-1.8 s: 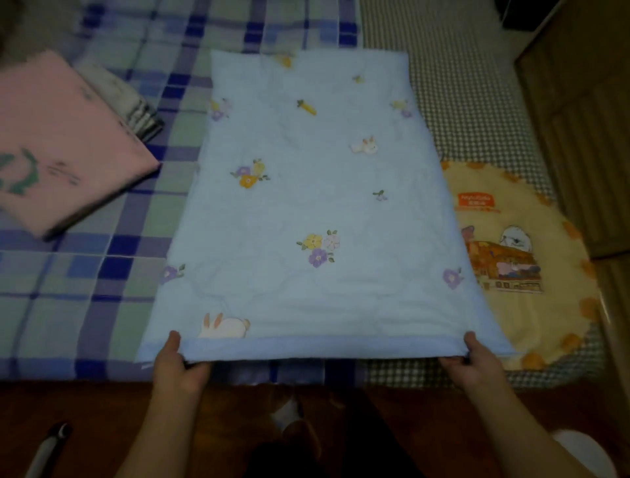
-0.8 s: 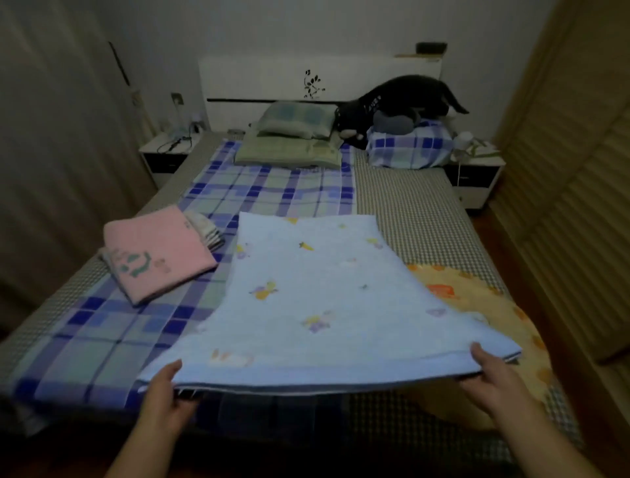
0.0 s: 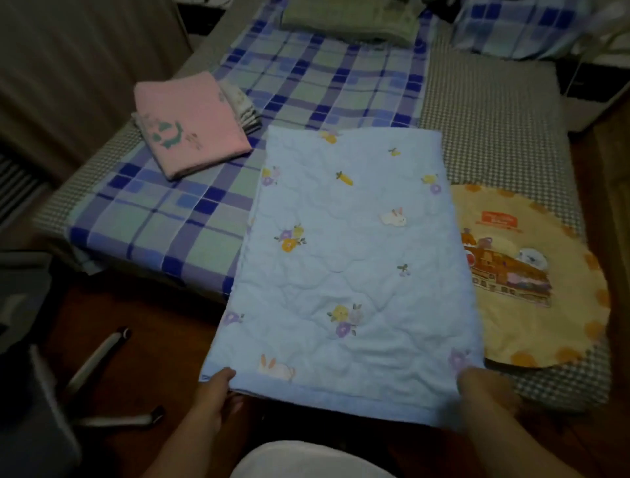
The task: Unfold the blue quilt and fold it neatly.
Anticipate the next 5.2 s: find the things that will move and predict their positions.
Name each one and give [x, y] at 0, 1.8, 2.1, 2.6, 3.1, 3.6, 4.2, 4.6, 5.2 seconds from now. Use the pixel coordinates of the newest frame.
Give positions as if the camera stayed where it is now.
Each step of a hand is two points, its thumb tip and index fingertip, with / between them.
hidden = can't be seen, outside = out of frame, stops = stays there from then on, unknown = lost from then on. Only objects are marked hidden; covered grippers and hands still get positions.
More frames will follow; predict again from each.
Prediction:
light blue embroidered quilt: [349, 261] [329, 249] [342, 260] [351, 251] [350, 201] [343, 189] [352, 219] [353, 214] [358, 221]
left hand: [236, 371]/[236, 373] [213, 389]/[214, 383] [218, 360]/[236, 352] [215, 365]/[219, 366] [215, 149]/[226, 162] [285, 241]/[287, 252] [268, 261]/[259, 267] [348, 261]/[348, 244] [333, 213]/[331, 199]
right hand: [457, 364]/[460, 362] [224, 288]/[224, 286] [373, 388]/[357, 398] [463, 401]/[448, 394] [498, 170]/[487, 170] [412, 228]/[408, 244] [435, 284]/[457, 305] [377, 264]/[378, 246] [391, 204]/[396, 195]

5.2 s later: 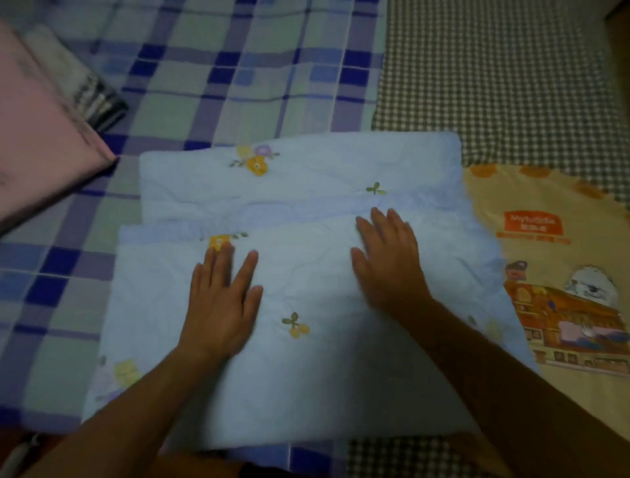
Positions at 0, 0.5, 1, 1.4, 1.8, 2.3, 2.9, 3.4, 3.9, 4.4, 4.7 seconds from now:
light blue embroidered quilt: [305, 286] [291, 252] [307, 229] [304, 220] [307, 231] [298, 230] [293, 246] [299, 250] [310, 254] [311, 251] [304, 251]
left hand: [255, 287]/[249, 254] [205, 211]/[186, 222] [212, 159]/[202, 171] [248, 144]/[240, 121] [233, 182]/[220, 164] [294, 294]/[286, 247] [293, 382]/[292, 339] [306, 360]/[309, 321] [348, 336]/[344, 298] [265, 301]/[248, 262] [202, 260]/[190, 236]
right hand: [358, 251]/[363, 225] [371, 179]/[398, 206] [399, 130]/[416, 151] [390, 131]/[401, 116] [391, 160]/[414, 146] [291, 243]/[298, 212] [431, 342]/[458, 320] [490, 349]/[489, 328] [474, 314]/[490, 288] [349, 260]/[368, 230] [295, 197]/[309, 172]

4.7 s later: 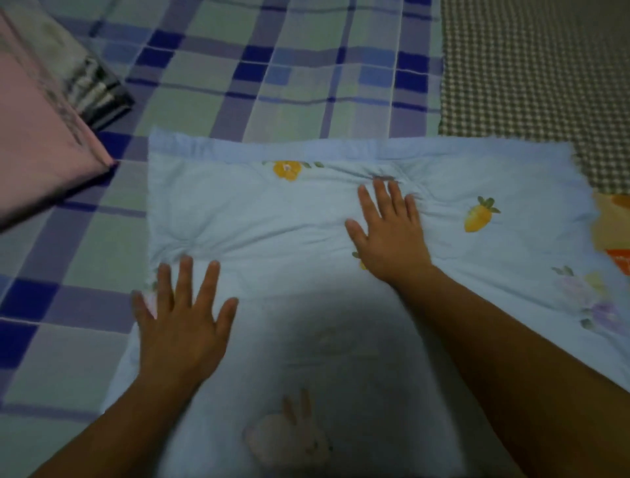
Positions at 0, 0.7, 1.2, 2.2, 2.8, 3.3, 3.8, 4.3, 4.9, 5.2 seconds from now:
light blue embroidered quilt: [359, 291] [352, 289] [356, 296] [508, 285] [519, 284] [507, 287] [565, 280] [561, 303] [445, 290] [446, 298]
left hand: [231, 303]/[212, 269] [248, 214]/[233, 186] [166, 286]/[133, 269] outside/[612, 266] [522, 307]/[483, 260] [510, 315]/[478, 269] [490, 405]/[427, 374] [393, 351]/[342, 324] outside/[417, 448] [477, 462]/[402, 454]
right hand: [351, 223]/[366, 191] [357, 219]/[369, 203] [361, 359]/[371, 316] [597, 213]/[567, 219] [581, 220]/[575, 213] [517, 216]/[516, 186] outside outside/[592, 434] outside [499, 249]/[492, 206]

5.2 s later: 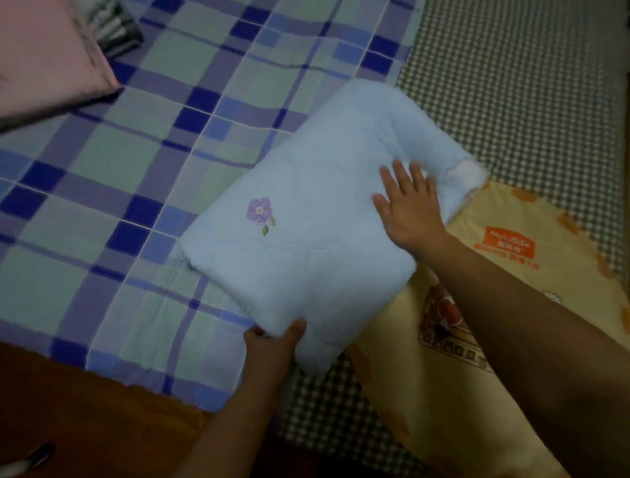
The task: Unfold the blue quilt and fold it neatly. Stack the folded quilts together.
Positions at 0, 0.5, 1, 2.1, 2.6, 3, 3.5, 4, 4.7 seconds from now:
light blue embroidered quilt: [330, 222] [301, 216] [506, 174] [416, 303] [418, 309] [428, 306] [427, 302] [469, 293] [469, 293]
left hand: [312, 318]/[281, 324] [202, 282]/[230, 278] [362, 173]/[389, 190] [484, 283]/[498, 257] [471, 245]/[464, 213] [459, 334]/[461, 294] [417, 311]/[415, 274] [285, 318]/[281, 295] outside
right hand: [375, 195]/[386, 166] [410, 196]/[387, 198] outside [505, 276]/[532, 258] [549, 277]/[569, 268] [526, 349]/[561, 331] [533, 353]/[562, 335] [402, 312]/[408, 281] outside

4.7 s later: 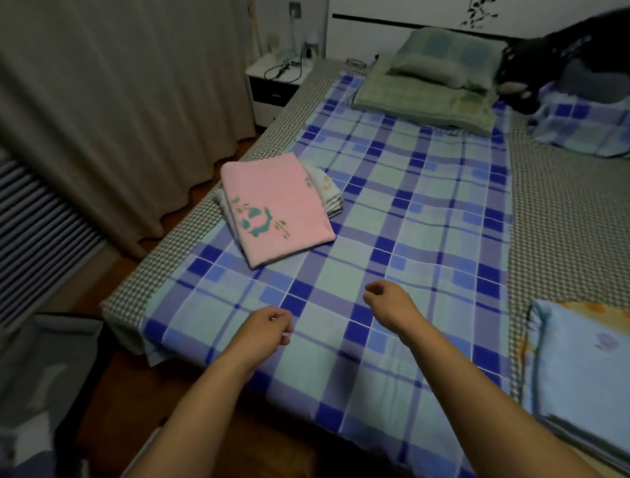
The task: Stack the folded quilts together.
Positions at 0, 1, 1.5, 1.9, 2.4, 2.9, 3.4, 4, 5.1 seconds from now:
pink blanket with teal flower: [276, 207] [266, 197] [284, 218] [369, 312] [368, 309] [365, 309] [450, 358] outside outside
left hand: [286, 319]/[293, 323] [262, 235]/[263, 236] [289, 241]/[297, 247] [317, 320]/[318, 321] [314, 270]/[301, 273] [329, 279]/[317, 290] [429, 314]/[423, 308] [612, 355]/[595, 353] outside
right hand: [366, 294]/[367, 287] [289, 278]/[288, 282] [329, 224]/[336, 220] [439, 313]/[451, 323] [438, 307]/[443, 311] [415, 335]/[420, 352] [521, 366]/[528, 377] outside outside

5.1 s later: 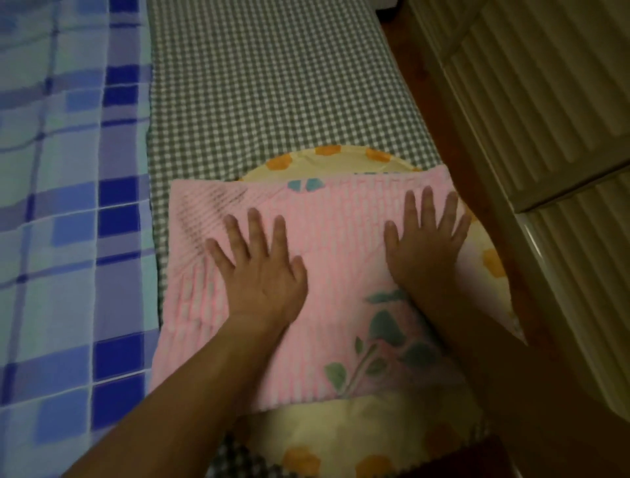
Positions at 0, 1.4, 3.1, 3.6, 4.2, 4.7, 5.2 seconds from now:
pink blanket with teal flower: [330, 286] [341, 279] [341, 279] [341, 279] [341, 279] hidden hidden
white floral quilt: outside outside outside outside outside [338, 274] [333, 283]
left hand: [301, 250]/[281, 211] outside outside unknown
right hand: [391, 220]/[413, 193] outside outside outside unknown

